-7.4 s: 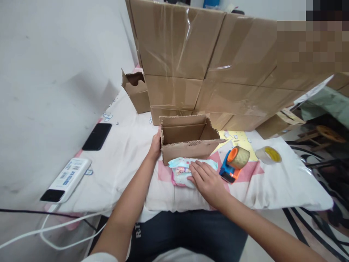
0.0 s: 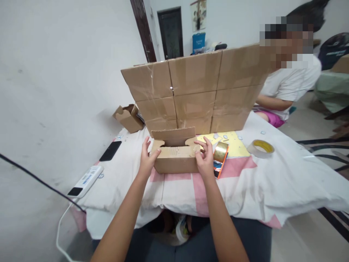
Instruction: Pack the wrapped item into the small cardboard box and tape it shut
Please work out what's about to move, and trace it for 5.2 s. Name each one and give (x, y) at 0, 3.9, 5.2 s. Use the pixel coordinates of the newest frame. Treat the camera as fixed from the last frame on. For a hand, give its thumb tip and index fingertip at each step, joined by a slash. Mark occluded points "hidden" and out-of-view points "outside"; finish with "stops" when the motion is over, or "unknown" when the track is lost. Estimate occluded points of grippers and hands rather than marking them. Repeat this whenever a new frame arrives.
left hand: (160, 148)/(151, 137) outside/(97, 237) (205, 174)/(203, 166)
right hand: (197, 150)/(203, 138) (190, 159)/(193, 149) (218, 152)/(215, 157)

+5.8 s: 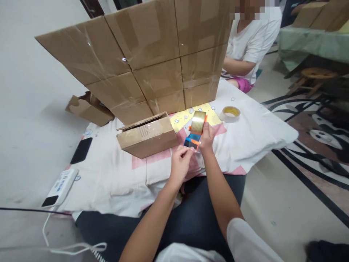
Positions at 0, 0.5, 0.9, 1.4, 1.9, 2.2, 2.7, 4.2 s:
small oblong cardboard box: (148, 136) (148, 136) (148, 136) (148, 136) (148, 137) (150, 137) (146, 134) (135, 146)
orange and blue tape dispenser: (207, 132) (229, 131) (193, 133) (191, 131) stops
strip of clear tape: hidden hidden (135, 158) (149, 155) (138, 128) (142, 132) (145, 132) (130, 144)
left hand: (191, 148)/(196, 151) (158, 162)/(160, 165) (136, 160)/(132, 154) (149, 163)/(129, 152) (146, 146)/(128, 125) (150, 148)/(145, 133) (147, 145)/(148, 136) (155, 161)/(134, 150)

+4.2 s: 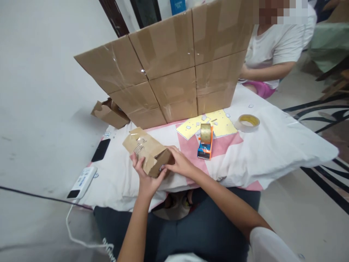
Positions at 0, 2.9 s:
small oblong cardboard box: (147, 152) (242, 87)
left hand: (166, 168)/(147, 157) (166, 149)/(166, 149)
right hand: (162, 168)/(161, 148) (236, 107)/(236, 108)

